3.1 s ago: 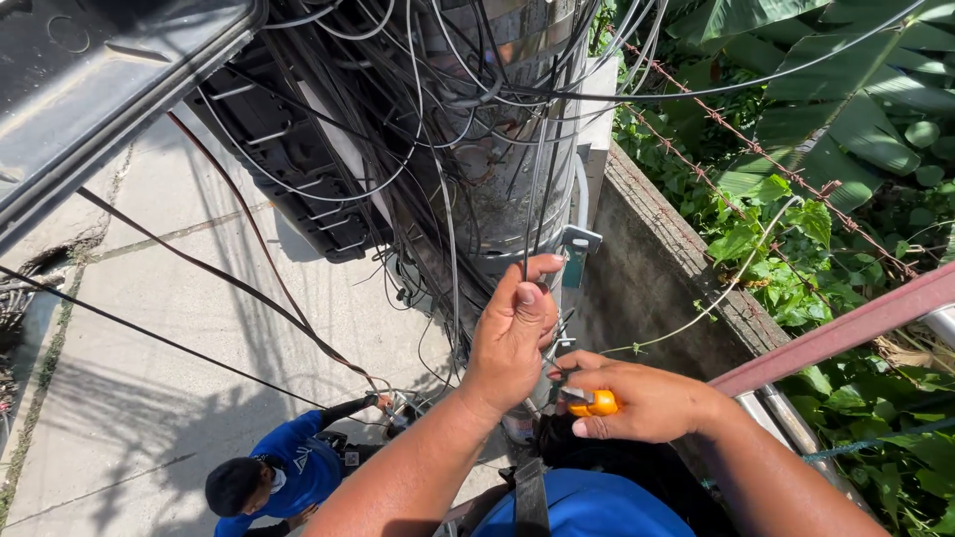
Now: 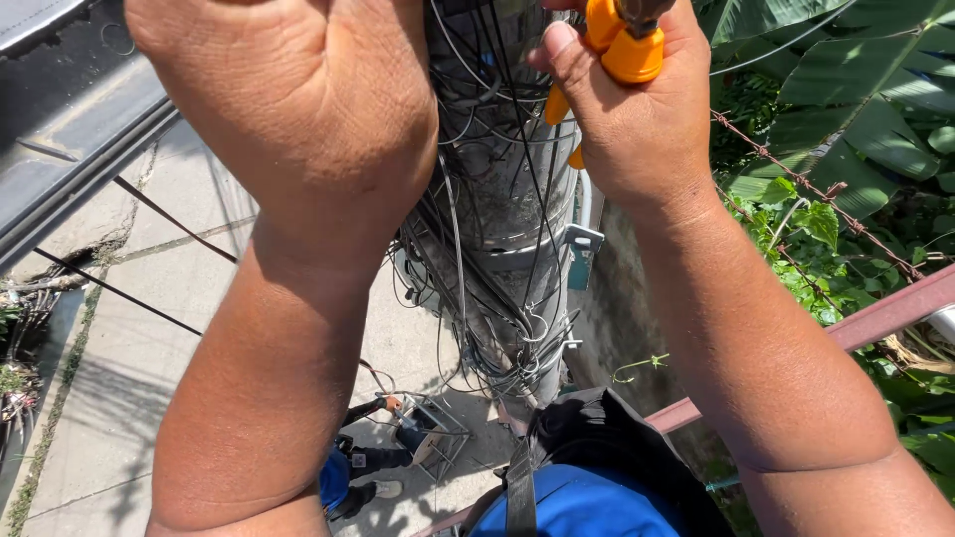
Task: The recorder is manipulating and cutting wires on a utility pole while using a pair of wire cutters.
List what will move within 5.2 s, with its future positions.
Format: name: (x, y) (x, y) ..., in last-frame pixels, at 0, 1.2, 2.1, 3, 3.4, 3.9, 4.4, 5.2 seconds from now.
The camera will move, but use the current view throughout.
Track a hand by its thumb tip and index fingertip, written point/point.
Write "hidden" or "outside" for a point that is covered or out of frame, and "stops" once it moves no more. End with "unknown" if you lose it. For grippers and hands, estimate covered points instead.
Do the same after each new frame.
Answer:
orange-handled wire cutters: (624, 42) (749, 143) (727, 321) (799, 484) (760, 407) (677, 226) (652, 217) (783, 296)
thin black cable: hidden (624, 176) (710, 276) (661, 325) (674, 307) (605, 263) (593, 213) (701, 295)
left hand: outside (618, 189)/(661, 207) (695, 409)/(732, 449) (621, 322)/(651, 276) (698, 400)/(724, 424) (636, 372)/(643, 382) (563, 315)/(566, 292) (524, 227)/(523, 218)
right hand: (564, 34)/(583, 0) (675, 177)/(646, 123) (694, 390)/(656, 379) (739, 508)/(727, 496) (712, 449)/(685, 420) (628, 249)/(621, 194) (593, 243)/(600, 200) (730, 349)/(709, 293)

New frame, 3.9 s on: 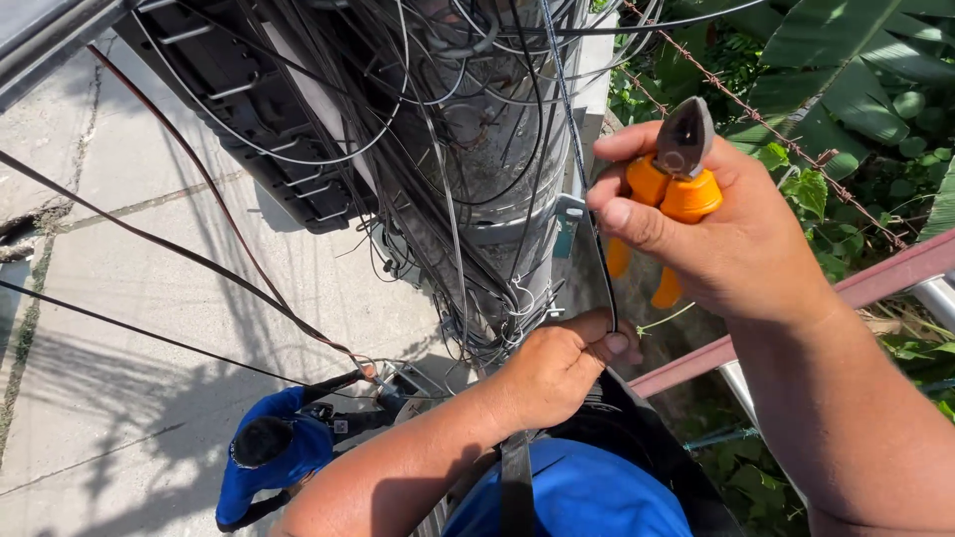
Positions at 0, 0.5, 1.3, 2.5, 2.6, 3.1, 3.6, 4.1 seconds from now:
orange-handled wire cutters: (675, 182) (649, 172) (788, 256) outside outside (868, 430) (678, 408) (716, 405)
thin black cable: (594, 224) (584, 169) (699, 256) (852, 294) (876, 301) (733, 293) (615, 275) (638, 278)
left hand: (624, 337)/(630, 347) (549, 280)/(550, 256) (507, 187)/(505, 178) (550, 111)/(537, 82) (548, 102)/(535, 74) (551, 117)/(577, 104) (537, 233)/(582, 186) (436, 138)/(434, 129)
right hand: (621, 208)/(614, 146) (584, 201)/(591, 153) (729, 313)/(708, 254) (927, 455)/(902, 402) outside/(926, 406) (798, 460)/(779, 415) (637, 430)/(632, 405) (674, 424)/(666, 399)

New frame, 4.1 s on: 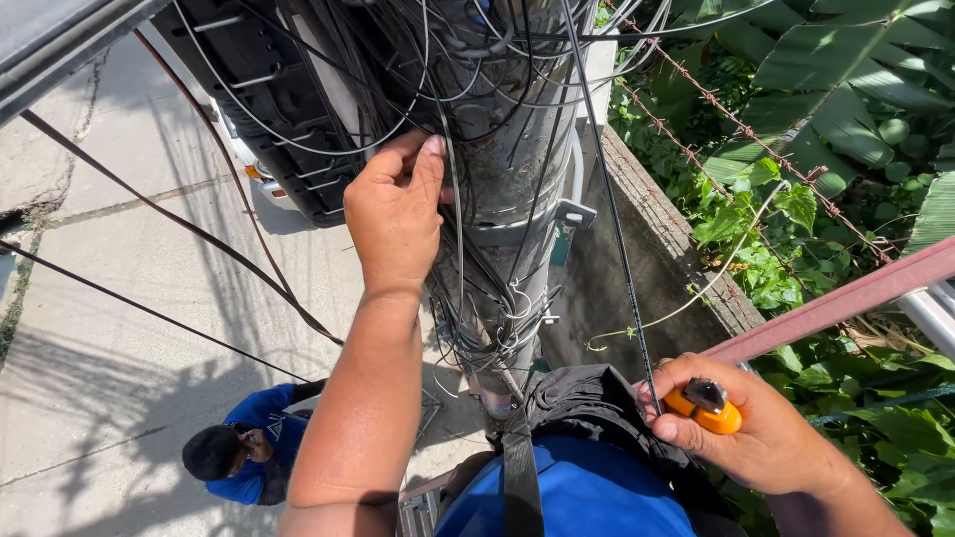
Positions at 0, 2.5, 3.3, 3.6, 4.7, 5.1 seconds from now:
orange-handled wire cutters: (704, 407) (676, 434) (693, 395) (690, 394) (697, 405) (687, 405)
thin black cable: (630, 283) (506, 267) (243, 297) (310, 278) (255, 317) (225, 337)
left hand: (437, 142)/(435, 134) outside (219, 299)/(257, 278) (267, 295)/(308, 237) (516, 58)/outside (496, 67)/(459, 11)
right hand: (663, 427)/(656, 402) (628, 452)/(620, 423) (663, 406)/(651, 378) (659, 406)/(650, 378) (664, 418)/(652, 388) (653, 417)/(646, 389)

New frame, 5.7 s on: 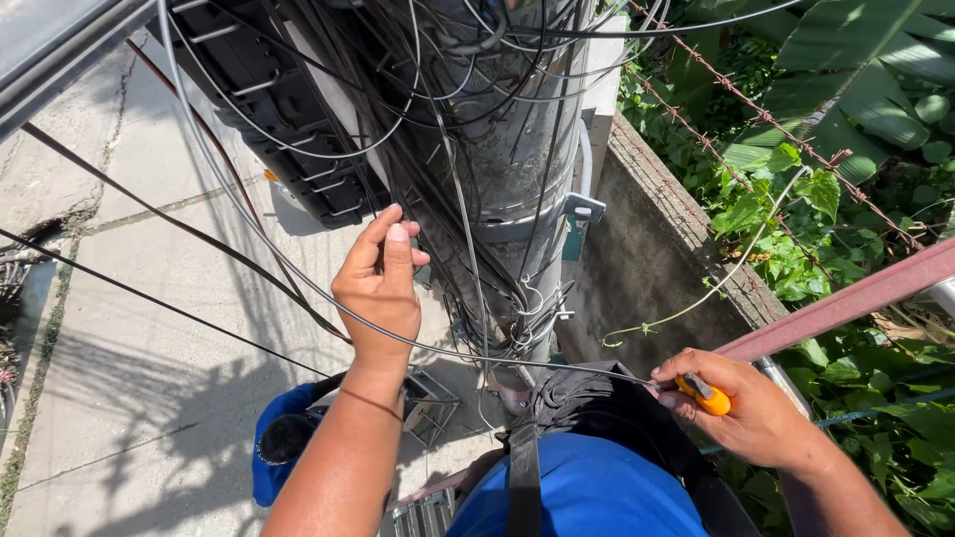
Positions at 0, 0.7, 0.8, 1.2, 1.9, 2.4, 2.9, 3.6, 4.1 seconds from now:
orange-handled wire cutters: (704, 394) (700, 400) (701, 400) (695, 402) (692, 391) (669, 383) (687, 359) (656, 352) (717, 287)
thin black cable: (321, 294) (302, 304) (303, 302) (396, 347) (398, 400) (371, 399) (378, 412) (347, 354) (442, 127)
left hand: (407, 234)/(404, 212) (417, 128)/(417, 129) (421, 126)/(419, 130) (462, 339)/(468, 309) (438, 412)/(459, 401) (406, 411)/(412, 379) (449, 430)/(457, 409) (387, 379)/(406, 340) (509, 283)/(528, 260)
right hand: (672, 409)/(661, 378) (667, 414)/(657, 383) (666, 416)/(655, 382) (659, 414)/(653, 386) (659, 404)/(647, 372) (637, 395)/(630, 368) (658, 368)/(653, 339) (638, 360)/(625, 332) (666, 292)/(669, 262)

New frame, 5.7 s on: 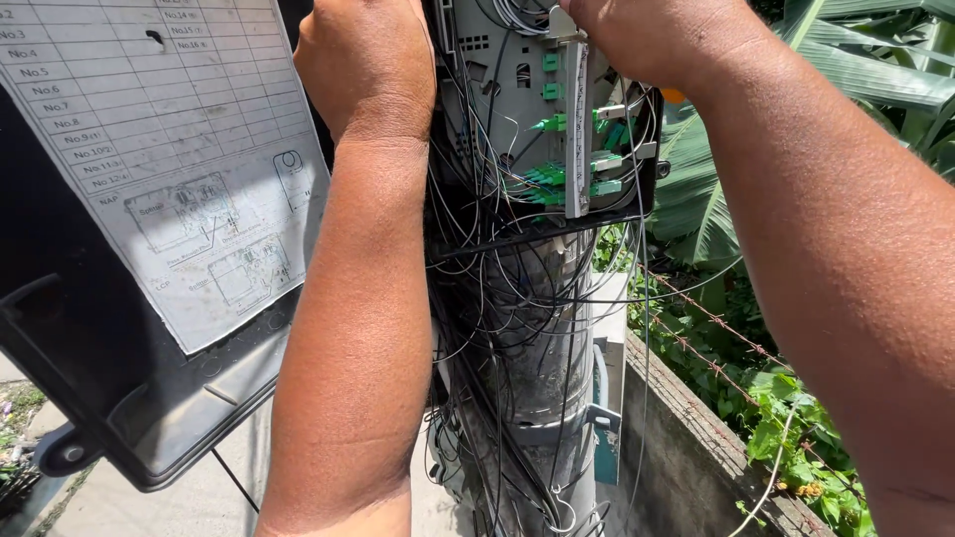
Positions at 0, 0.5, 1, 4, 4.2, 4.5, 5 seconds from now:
orange-handled wire cutters: (671, 92) (693, 100) (720, 109) hidden (698, 122) (671, 510) outside
thin black cable: (645, 298) (673, 263) (669, 242) (607, 280) (613, 274) (620, 293) (623, 285)
left hand: outside/(389, 21) outside/(381, 7) (398, 10)/(381, 29) (593, 313)/(602, 318) (591, 318)/(604, 309) (605, 332)/(615, 333) (605, 320)/(617, 323)

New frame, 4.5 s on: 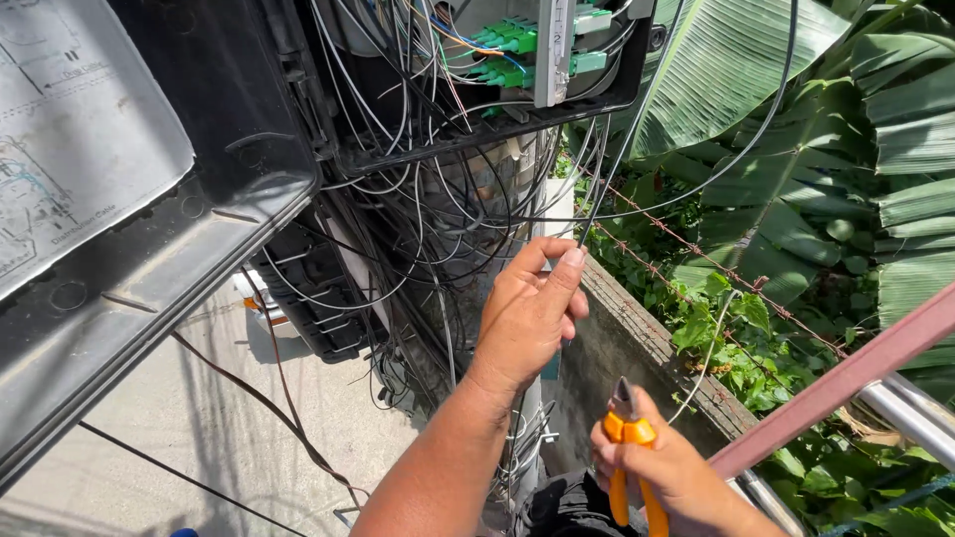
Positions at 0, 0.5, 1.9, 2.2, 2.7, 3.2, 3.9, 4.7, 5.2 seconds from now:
orange-handled wire cutters: (630, 433) (587, 500) (608, 244) (607, 245) (614, 264) (703, 437) (710, 465) hidden hidden
thin black cable: (594, 212) (599, 202) (566, 189) (564, 193) (563, 195) (562, 198) (598, 221) (602, 228) (495, 295)
left hand: (575, 258)/(584, 258) (577, 245)/(588, 247) (550, 233)/(561, 195) (551, 219)/(566, 200) (559, 213)/(565, 222) (555, 241)/(545, 201) (568, 248)/(573, 209) (589, 278)/(599, 253) (505, 357)/(513, 336)
right hand: (609, 448)/(606, 401) outside/(578, 483) (604, 288)/(604, 241) (599, 289)/(618, 257) (607, 298)/(641, 286) (689, 458)/(691, 461) (701, 492)/(696, 473) unknown

